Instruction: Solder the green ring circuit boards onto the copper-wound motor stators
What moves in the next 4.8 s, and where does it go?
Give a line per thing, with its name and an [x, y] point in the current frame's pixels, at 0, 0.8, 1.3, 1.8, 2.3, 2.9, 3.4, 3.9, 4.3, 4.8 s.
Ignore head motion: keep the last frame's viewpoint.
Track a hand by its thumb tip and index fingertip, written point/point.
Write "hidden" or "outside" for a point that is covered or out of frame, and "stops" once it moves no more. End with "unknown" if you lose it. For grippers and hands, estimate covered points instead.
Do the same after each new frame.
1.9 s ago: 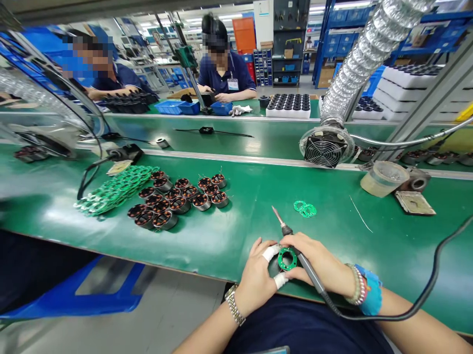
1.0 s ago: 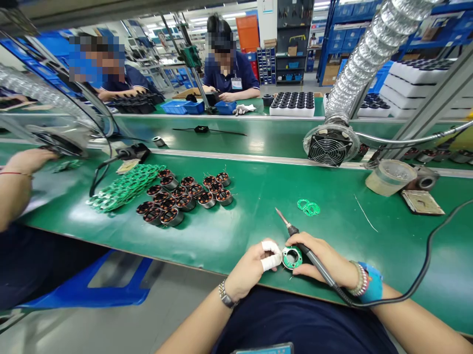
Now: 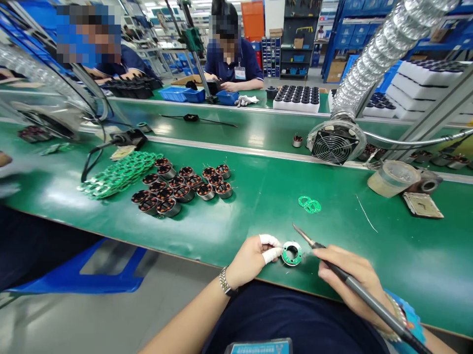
soldering iron: [344, 278] [349, 270] [351, 272] [314, 258] [319, 263] [317, 266] [333, 278] [357, 291] [357, 288] [321, 261]
left hand: [285, 252]/[282, 254] [283, 252]/[281, 255] [283, 252]/[280, 255] [275, 260]/[279, 259] [294, 255]/[290, 257] [289, 255]/[287, 259] [288, 255]/[285, 260] [288, 256]/[285, 261] [288, 255]/[284, 260] [288, 271]/[287, 257]
right hand: [322, 268]/[311, 257] [318, 263]/[309, 256] [322, 266]/[314, 260] [295, 260]/[287, 246] [300, 263]/[297, 244] [298, 266]/[296, 245] [314, 266]/[305, 255] [328, 278]/[315, 272] [329, 276]/[317, 265] [302, 264]/[298, 246]

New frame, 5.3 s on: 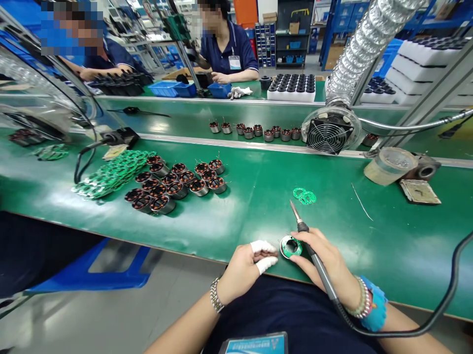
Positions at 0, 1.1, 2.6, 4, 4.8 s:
soldering iron: [314, 257] [341, 277] [316, 254] [322, 247] [317, 255]
left hand: [279, 262]/[279, 255] [282, 255]/[278, 259] [283, 256]/[279, 256] [288, 259]/[288, 238] [276, 259]/[282, 246]
right hand: [297, 256]/[292, 238] [315, 265]/[305, 250] [297, 258]/[293, 237] [303, 247]/[299, 228] [296, 255]/[294, 239]

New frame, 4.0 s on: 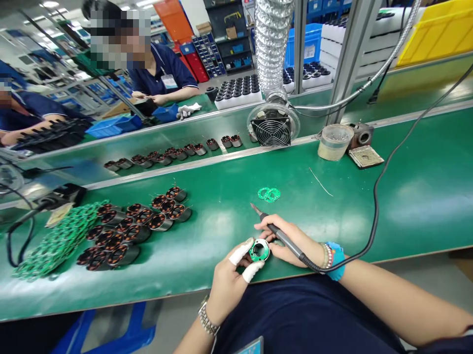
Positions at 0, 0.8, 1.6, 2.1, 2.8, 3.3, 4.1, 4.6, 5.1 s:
soldering iron: [284, 239] [280, 248] [280, 250] [280, 252] [277, 249] [274, 255] [275, 256] [275, 255] [280, 252]
left hand: [259, 262]/[256, 241] [247, 267]/[248, 252] [244, 269]/[247, 260] [252, 258]/[252, 266] [244, 251]/[246, 244] [244, 253]/[248, 268] [245, 257]/[247, 265] [252, 251]/[248, 260] [247, 254]/[251, 259]
right hand: [268, 246]/[258, 229] [263, 255]/[256, 241] [262, 256]/[256, 241] [263, 256]/[255, 242] [261, 255]/[254, 242] [258, 261]/[249, 246] [259, 262]/[251, 247] [258, 261]/[250, 248] [263, 261]/[254, 241]

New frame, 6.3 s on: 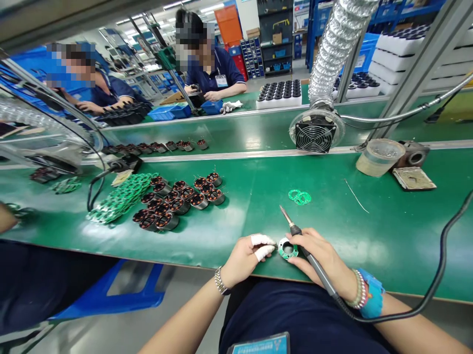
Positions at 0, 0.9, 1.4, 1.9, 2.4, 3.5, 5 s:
soldering iron: [310, 258] [308, 256] [305, 260] [332, 223] [316, 204] [315, 209] [343, 244]
motor stator with green ring board: [287, 249] [289, 248] [286, 245] [286, 244] [261, 131] [223, 138] [223, 138]
copper-wound motor stator: [216, 197] [216, 197] [216, 197] [216, 197] hidden [236, 208] [274, 234]
green ring circuit board: [305, 198] [305, 198] [305, 198] [305, 198] [304, 196] [301, 199] [299, 237]
left hand: [273, 249]/[276, 248] [281, 250]/[277, 250] [272, 264]/[283, 249] [291, 270]/[293, 236] [266, 149]/[261, 141] [242, 215]/[240, 209] [275, 244]/[280, 226]
right hand: [292, 258]/[286, 244] [292, 258]/[287, 245] [290, 257]/[285, 248] [319, 222]/[316, 207] [308, 206]/[303, 193] [304, 209]/[301, 195] [322, 241]/[314, 233]

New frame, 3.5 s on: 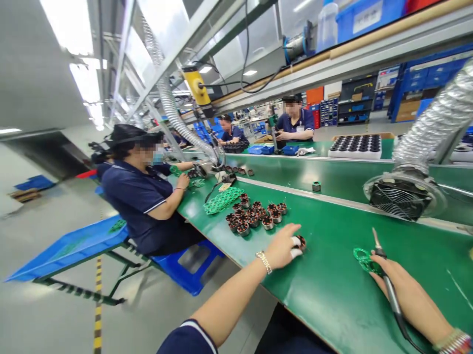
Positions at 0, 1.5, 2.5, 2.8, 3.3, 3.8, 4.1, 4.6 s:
soldering iron: [389, 285] outside [429, 347] [429, 346] [436, 346] outside [441, 353] outside
copper-wound motor stator: [299, 243] [334, 286] stops
green ring circuit board: [369, 264] [361, 309] [361, 309] [361, 309] [361, 309] [361, 309] [361, 309] [369, 316]
left hand: [301, 252]/[301, 245] [332, 300]/[341, 283] [335, 300]/[342, 283] [334, 300]/[342, 283] [332, 300]/[341, 284] [333, 301]/[340, 285] [333, 302]/[340, 285] [338, 309]/[335, 278]
right hand: [372, 277]/[370, 259] [398, 332]/[387, 315] [397, 327]/[385, 318] [396, 327]/[385, 318] [401, 328]/[392, 314] [407, 327]/[398, 310] [408, 326]/[398, 316] [393, 333]/[383, 313]

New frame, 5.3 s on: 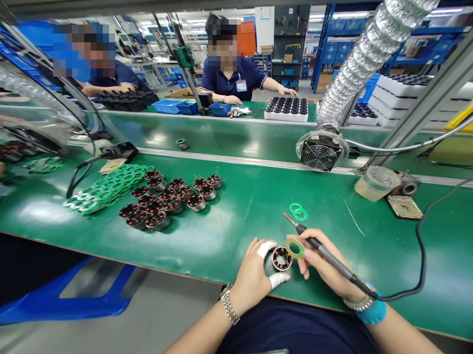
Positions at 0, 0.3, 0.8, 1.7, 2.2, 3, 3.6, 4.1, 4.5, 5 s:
soldering iron: [325, 254] [319, 252] [306, 251] [316, 256] [309, 252] [307, 265] [304, 257] [297, 257] [319, 269] [332, 270]
green ring circuit board: [296, 249] [294, 254] [286, 252] [282, 261] [279, 261] [284, 260] [285, 262] [282, 262] [283, 260] [284, 258]
left hand: [290, 277]/[280, 247] [289, 275]/[282, 249] [288, 274]/[283, 249] [281, 274]/[283, 259] [277, 274]/[280, 259] [272, 264]/[277, 264] [283, 257]/[277, 258] [282, 256]/[276, 257] [278, 257]/[272, 256] [277, 257]/[270, 255]
right hand: [305, 252]/[300, 240] [298, 261]/[297, 246] [285, 265]/[285, 240] [295, 252]/[291, 237] [292, 248]/[287, 235] [288, 265]/[284, 251] [286, 253]/[282, 247] [284, 252]/[277, 249] [300, 261]/[292, 259] [307, 265]/[299, 262]

